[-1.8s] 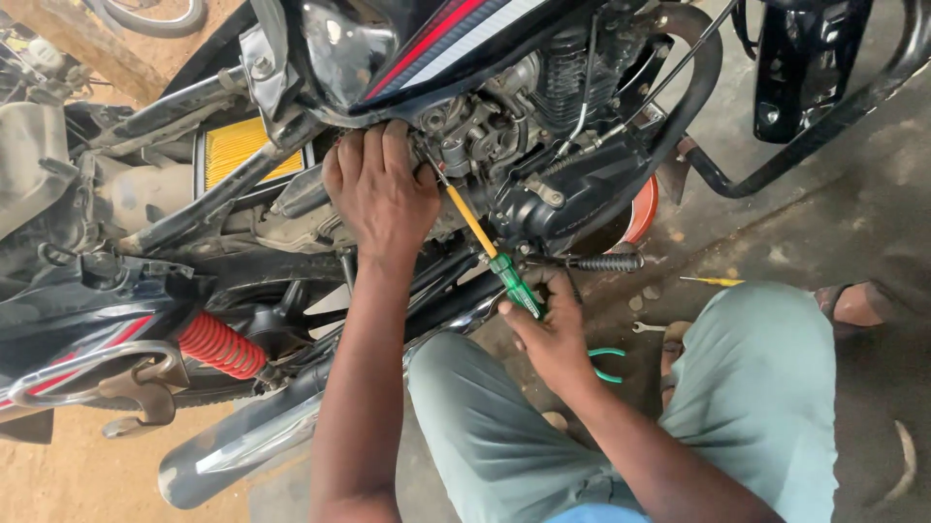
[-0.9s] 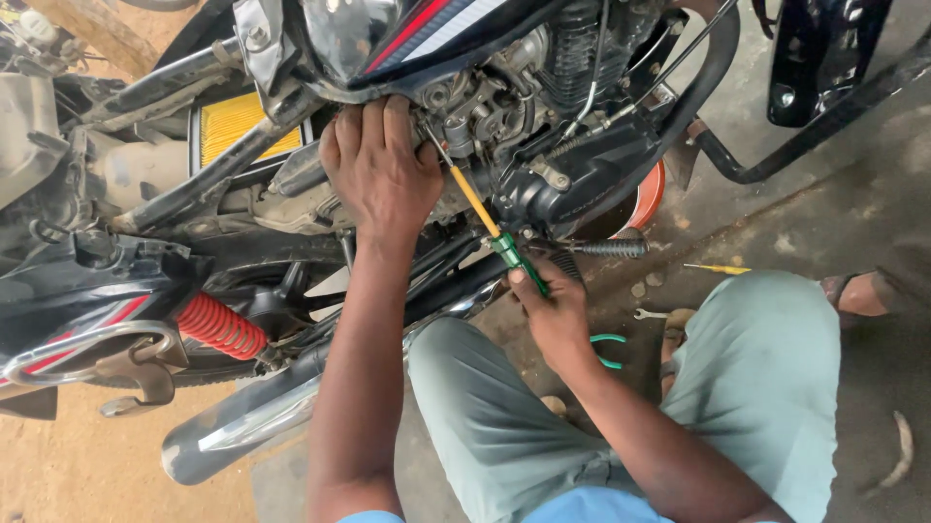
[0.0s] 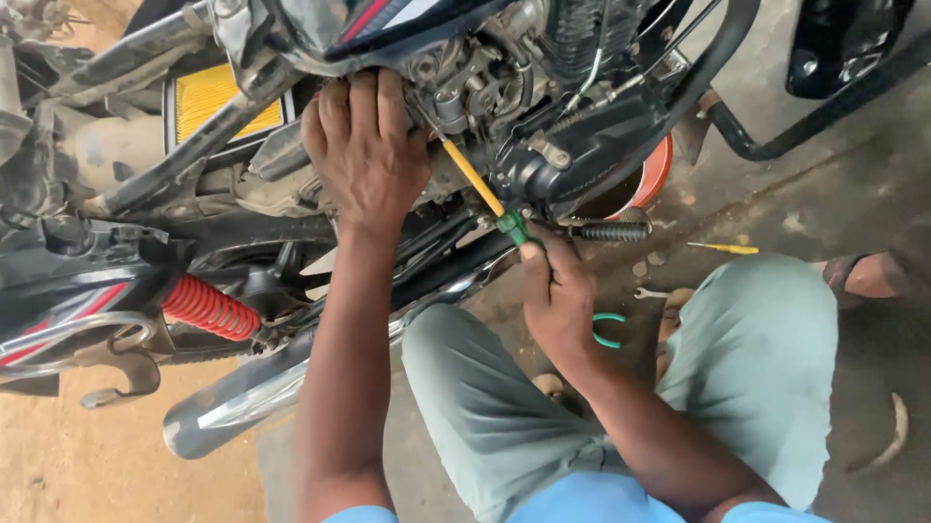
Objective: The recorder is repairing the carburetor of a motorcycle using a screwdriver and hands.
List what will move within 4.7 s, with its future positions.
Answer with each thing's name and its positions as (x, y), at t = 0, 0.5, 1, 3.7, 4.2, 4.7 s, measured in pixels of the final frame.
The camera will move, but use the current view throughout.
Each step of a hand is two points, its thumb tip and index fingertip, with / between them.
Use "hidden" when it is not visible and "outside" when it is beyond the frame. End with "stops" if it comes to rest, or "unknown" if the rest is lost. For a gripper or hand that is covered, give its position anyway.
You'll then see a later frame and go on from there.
green-handled screwdriver with yellow shaft: (495, 205) (468, 218) (459, 218) hidden (528, 221) (491, 202)
left hand: (404, 133)/(384, 69) (397, 137)/(384, 84) (392, 139)/(377, 88) unknown
right hand: (523, 246)/(519, 244) (511, 243)/(499, 254) (483, 272)/(490, 270) (909, 190)/(908, 149) (519, 284)/(517, 272) (516, 238)/(513, 207)

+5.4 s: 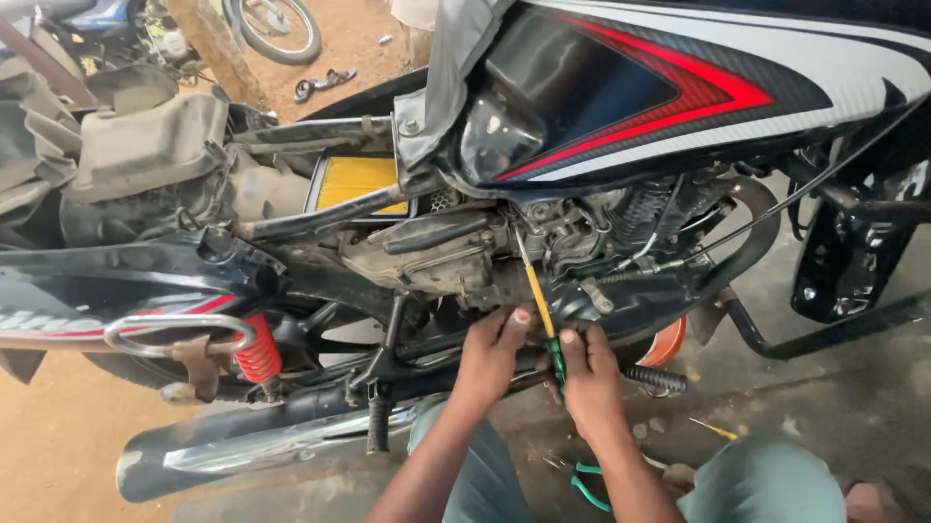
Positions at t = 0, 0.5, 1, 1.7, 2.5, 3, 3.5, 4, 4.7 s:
green-handled screwdriver with yellow shaft: (545, 317) (544, 335) (535, 310) (538, 309) (723, 339) (691, 351) (678, 376) (691, 345) (641, 294)
left hand: (526, 313)/(533, 306) (534, 314)/(551, 319) (526, 293)/(549, 296) (531, 300)/(547, 286) (574, 292)/(569, 278) (571, 287)/(546, 266) (553, 261)/(533, 247) (569, 259)/(533, 245) (589, 258)/(593, 249)
right hand: (565, 332)/(557, 337) (549, 395)/(565, 363) (567, 378)/(537, 379) (565, 361)/(547, 364) (775, 403)/(749, 397) (742, 405)/(719, 399) (739, 426)/(716, 419) (752, 393)/(726, 381) (686, 340)/(683, 318)

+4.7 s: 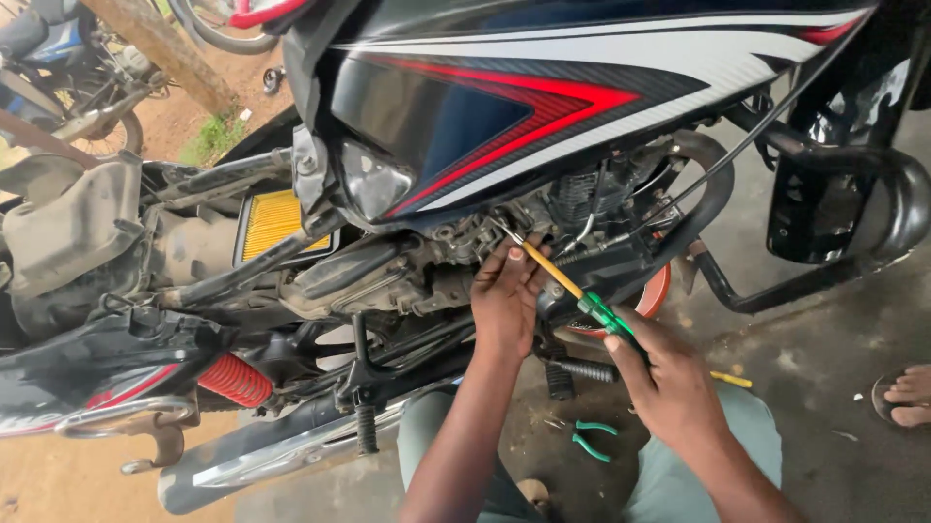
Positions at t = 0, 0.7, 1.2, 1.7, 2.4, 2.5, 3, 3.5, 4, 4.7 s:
green-handled screwdriver with yellow shaft: (570, 286) (559, 277) (564, 279) (577, 265) (575, 279) (576, 281) (585, 287) (569, 281) stops
left hand: (517, 251)/(523, 238) (515, 248)/(519, 227) (546, 264)/(560, 263) (596, 358)/(585, 360) (549, 256)/(564, 249) (551, 260)/(565, 257) (551, 265)/(571, 257) (544, 264)/(568, 256) (546, 268)/(567, 261) (553, 267)/(574, 259)
right hand: (612, 338)/(612, 310) (594, 333)/(600, 298) (608, 331)/(612, 312) (646, 333)/(651, 309) (634, 333)/(634, 317) (610, 350)/(634, 317) (656, 366)/(669, 362) (617, 343)/(637, 329) (603, 351)/(638, 324) (595, 339)/(624, 319)

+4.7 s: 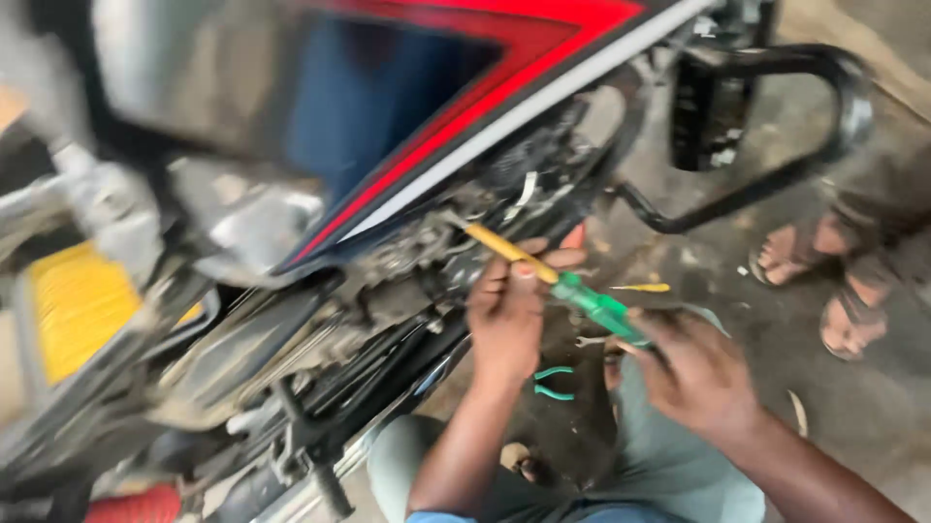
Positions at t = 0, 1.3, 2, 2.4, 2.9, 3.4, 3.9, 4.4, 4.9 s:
green-handled screwdriver with yellow shaft: (551, 278) (554, 275) (554, 277) (553, 272) (567, 266) (554, 277) (564, 273) (597, 255) (581, 263)
left hand: (521, 265)/(539, 242) (517, 261)/(535, 241) (524, 260)/(538, 239) (523, 256)/(534, 234) (528, 253)/(540, 229) (522, 259)/(532, 236) (523, 258)/(533, 238) (513, 256)/(517, 212) (522, 254)/(488, 217)
right hand: (618, 352)/(634, 306) (646, 329)/(641, 327) (621, 349)/(641, 293) (625, 337)/(636, 307) (625, 330)/(639, 322) (621, 330)/(636, 300) (638, 299)/(637, 328) (656, 303)/(638, 284) (629, 292)/(607, 272)

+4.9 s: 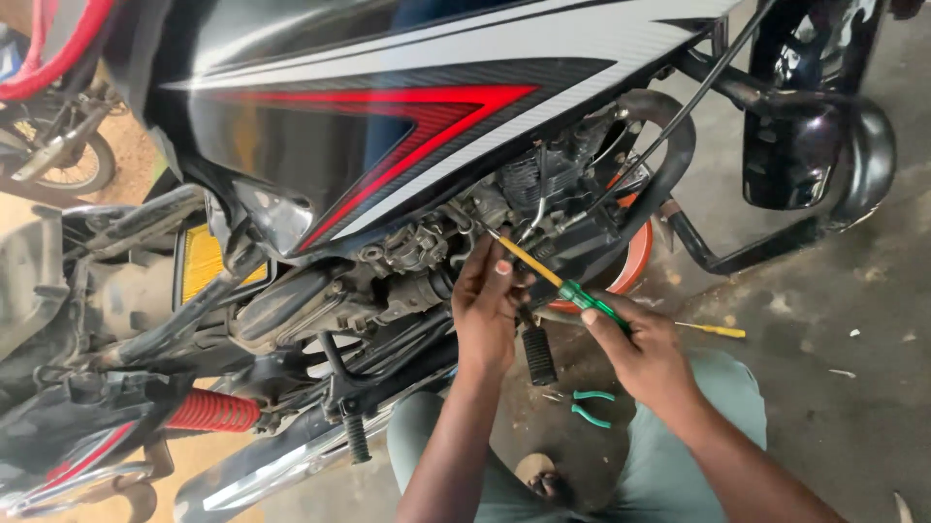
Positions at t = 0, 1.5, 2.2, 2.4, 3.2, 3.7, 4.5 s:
green-handled screwdriver with yellow shaft: (557, 282) (546, 284) (545, 284) (540, 286) (540, 269) (494, 347) (352, 457)
left hand: (502, 263)/(493, 232) (505, 269)/(495, 234) (502, 269)/(490, 232) (498, 267)/(486, 230) (503, 270)/(488, 235) (480, 348)/(503, 333) (330, 467)/(351, 443)
right hand: (590, 314)/(585, 296) (579, 320)/(572, 298) (578, 320)/(571, 296) (571, 324)/(568, 295) (583, 310)/(580, 281) (561, 346)/(541, 318) (462, 255)/(447, 233)

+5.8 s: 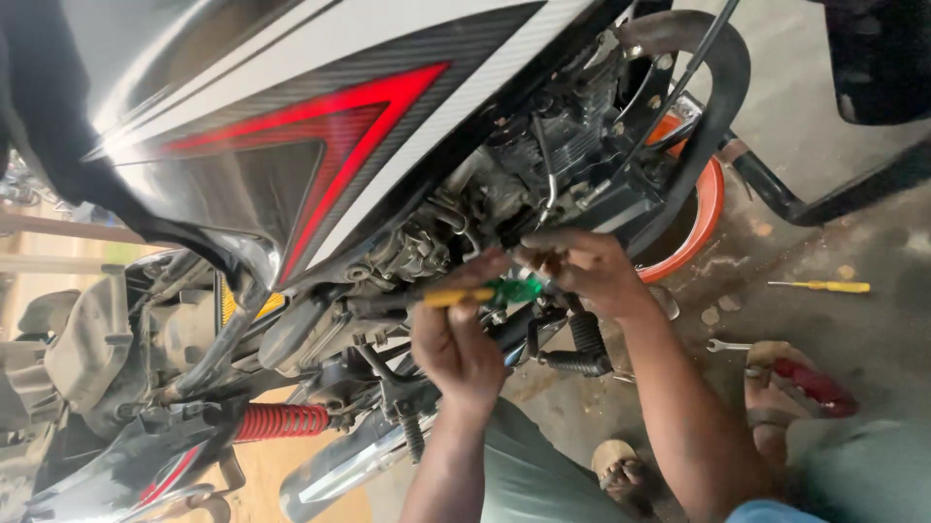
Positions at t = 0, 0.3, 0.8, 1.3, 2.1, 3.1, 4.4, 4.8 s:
green-handled screwdriver with yellow shaft: (465, 296) (539, 245) (544, 258) (537, 257) (541, 257) (522, 256) (523, 235) (516, 236)
left hand: (460, 303)/(480, 283) (533, 235)/(544, 225) (507, 240)/(516, 229) (502, 236)/(504, 217) (501, 239)/(496, 213) (495, 242)/(497, 216) (501, 225)/(508, 212) (503, 222)/(504, 212)
right hand: (542, 273)/(526, 232) (604, 288)/(582, 242) (584, 288)/(574, 267) (575, 286)/(565, 265) (585, 281)/(578, 255) (566, 278)/(554, 267) (576, 247)/(574, 258) (545, 261)/(546, 243)

